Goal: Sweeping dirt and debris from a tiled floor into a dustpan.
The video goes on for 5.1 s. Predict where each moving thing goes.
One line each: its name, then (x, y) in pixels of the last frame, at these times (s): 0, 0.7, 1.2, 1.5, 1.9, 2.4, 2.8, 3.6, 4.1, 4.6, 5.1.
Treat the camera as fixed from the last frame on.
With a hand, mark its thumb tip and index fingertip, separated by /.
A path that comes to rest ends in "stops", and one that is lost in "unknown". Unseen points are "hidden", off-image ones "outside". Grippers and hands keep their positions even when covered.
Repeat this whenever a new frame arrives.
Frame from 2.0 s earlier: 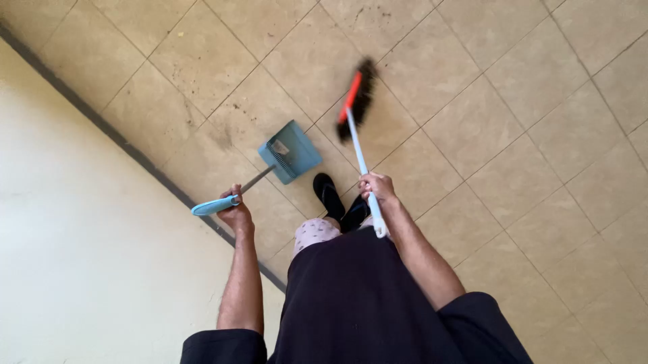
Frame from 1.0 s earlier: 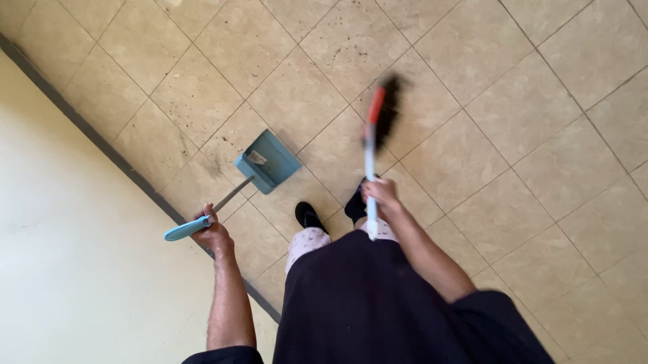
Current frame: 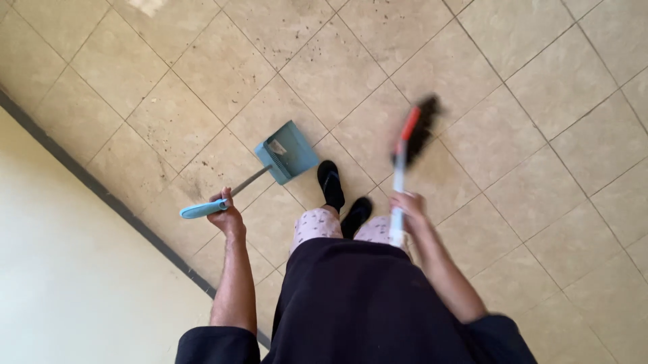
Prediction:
broom with red head and light blue handle: (400, 167) (442, 145) (357, 169) (342, 169) (368, 222) (299, 175) (454, 174) (347, 127) (393, 232) (353, 261) (318, 227)
blue long-handled dustpan: (278, 160) (275, 187) (263, 221) (252, 229) (238, 239) (238, 235) (258, 205) (267, 198) (240, 205) (232, 216) (237, 226)
left hand: (225, 189)/(225, 193) (230, 236)/(232, 240) (221, 267)/(222, 271) (212, 271)/(213, 275) (204, 276)/(204, 278) (197, 278)/(197, 279) (215, 250)/(217, 254) (218, 240)/(218, 244) (195, 236)/(194, 240) (184, 249)/(181, 252) (178, 259)/(173, 261)
right hand: (392, 193)/(394, 197) (473, 210)/(472, 190) (376, 200)/(377, 202) (378, 211)/(371, 201) (375, 262)/(375, 264) (347, 224)/(341, 212) (465, 226)/(461, 213) (385, 182)/(380, 180) (401, 294)/(402, 277) (348, 295)/(346, 296) (331, 277)/(330, 262)

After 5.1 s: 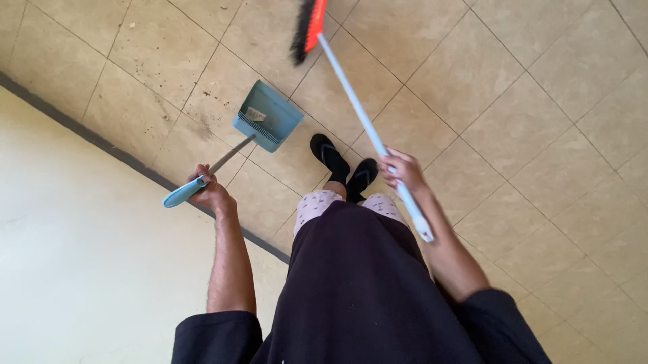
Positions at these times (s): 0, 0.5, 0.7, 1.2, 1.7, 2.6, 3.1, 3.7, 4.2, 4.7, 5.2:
broom with red head and light blue handle: (356, 103) (424, 149) (348, 110) (398, 50) (485, 49) outside outside outside outside outside outside
blue long-handled dustpan: (261, 125) (262, 126) (260, 125) (252, 111) (278, 68) outside outside outside outside outside outside
left hand: (203, 168)/(199, 171) (207, 166)/(207, 169) (202, 162)/(204, 168) (204, 150)/(201, 153) (209, 117)/(214, 125) outside/(260, 4) outside outside outside outside outside
right hand: (381, 157)/(376, 145) (418, 190)/(416, 193) (360, 151)/(359, 153) (432, 128)/(435, 108) (471, 85)/(472, 86) (554, 2)/outside outside outside outside outside outside

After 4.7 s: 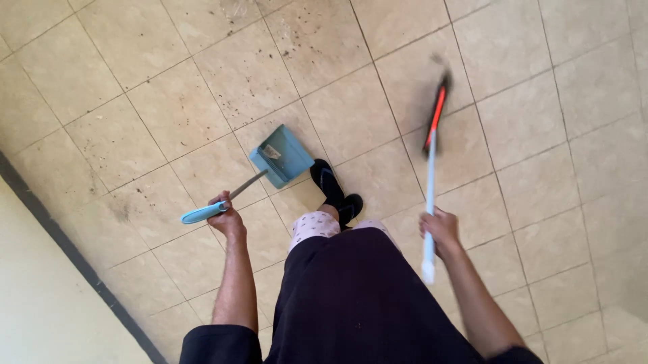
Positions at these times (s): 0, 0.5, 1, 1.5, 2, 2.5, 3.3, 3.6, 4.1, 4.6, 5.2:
broom with red head and light blue handle: (431, 167) (336, 93) (530, 122) (428, 81) (504, 44) (383, 21) outside outside outside outside outside
blue long-handled dustpan: (273, 164) (271, 164) (288, 146) (323, 126) (333, 90) (322, 87) (339, 64) (356, 48) (351, 6) outside outside
left hand: (223, 192)/(222, 194) (226, 193)/(223, 193) (237, 187)/(239, 193) (271, 170)/(271, 173) (286, 128)/(284, 127) (285, 121)/(284, 125) (313, 119)/(311, 117) (324, 103)/(323, 103) (326, 61)/(324, 58) (318, 38)/(318, 43) (323, 17)/(321, 18)
right hand: (422, 215)/(419, 214) (375, 154)/(370, 142) (536, 190)/(537, 173) (430, 120)/(431, 123) (538, 113)/(533, 97) (407, 61)/(407, 61) (527, 7)/(528, 8) outside outside outside outside

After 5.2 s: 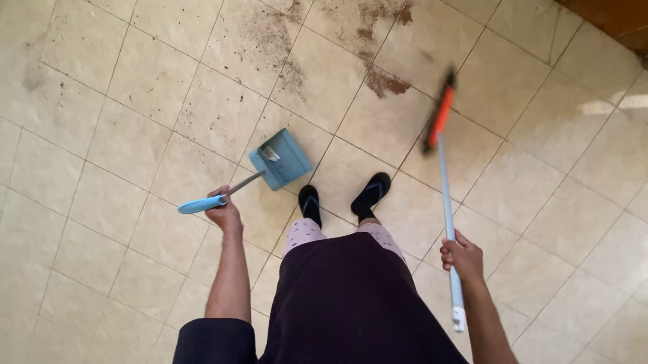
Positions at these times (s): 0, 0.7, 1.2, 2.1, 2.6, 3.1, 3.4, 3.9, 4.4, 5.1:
broom with red head and light blue handle: (446, 187) (393, 86) (446, 113) (562, 64) outside outside outside (530, 25) outside outside
blue long-handled dustpan: (272, 166) (301, 152) (312, 119) (329, 68) (350, 51) (352, 47) (348, 48) (346, 53) (346, 65) (348, 38)
left hand: (225, 187)/(223, 187) (246, 179)/(244, 179) (268, 136)/(266, 138) (283, 97)/(281, 92) (301, 90)/(300, 93) (312, 87)/(311, 93) (317, 77)/(317, 83) (319, 82)/(318, 79) (317, 88)/(315, 89) (320, 73)/(317, 75)
right hand: (444, 242)/(449, 228) (420, 144)/(415, 131) (445, 151)/(442, 155) (553, 109)/(550, 113) outside/(432, 1) outside (557, 12)/outside (537, 63)/(532, 68) (531, 24)/(532, 28) outside

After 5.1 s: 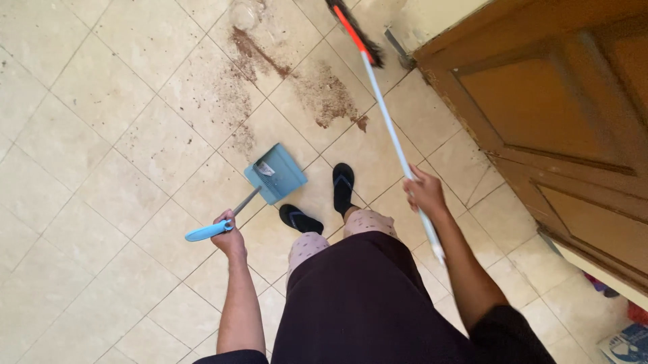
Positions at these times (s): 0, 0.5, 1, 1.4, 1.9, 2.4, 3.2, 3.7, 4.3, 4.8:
broom with red head and light blue handle: (386, 116) (431, 174) (387, 132) (436, 195) (356, 100) (424, 166) (363, 113) (427, 184) (330, 111) (392, 205)
blue long-handled dustpan: (268, 181) (282, 175) (279, 185) (267, 189) (267, 199) (264, 195) (270, 195) (264, 190) (255, 206) (229, 213)
left hand: (229, 211)/(227, 210) (239, 205)/(238, 206) (240, 210)/(239, 210) (233, 222)/(232, 223) (228, 233)/(227, 233) (228, 232)/(227, 232) (225, 232)/(223, 232) (226, 224)/(225, 224) (213, 242)/(213, 242) (199, 245)/(199, 244)
right hand: (405, 183)/(408, 164) (421, 215)/(421, 210) (409, 198)/(409, 183) (432, 239)/(430, 234) (367, 141)/(366, 134) (433, 229)/(440, 214) (376, 159)/(374, 147) (429, 239)/(429, 225) (349, 151)/(349, 154) (403, 253)/(399, 250)

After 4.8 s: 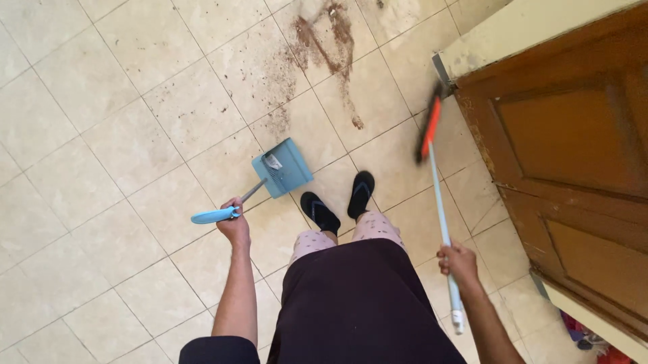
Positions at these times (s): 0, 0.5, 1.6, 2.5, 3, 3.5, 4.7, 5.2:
broom with red head and light blue handle: (438, 197) (352, 121) (414, 53) (403, 94) (347, 179) (316, 239) (296, 123) (325, 127)
blue long-handled dustpan: (274, 174) (261, 184) (279, 163) (314, 258) (330, 310) (325, 298) (282, 258) (286, 282)
left hand: (237, 199)/(237, 199) (220, 212)/(219, 212) (238, 220)/(235, 222) (319, 311)/(320, 311) (338, 344)/(343, 342) (353, 354)/(351, 358) (307, 337)/(314, 335) (304, 363)/(310, 360)
right hand: (442, 244)/(437, 242) (362, 155)/(363, 157) (417, 64)/(415, 64) (423, 84)/(422, 91) (374, 167)/(372, 177) (348, 220)/(356, 220) (351, 102)/(353, 108) (373, 107)/(375, 110)

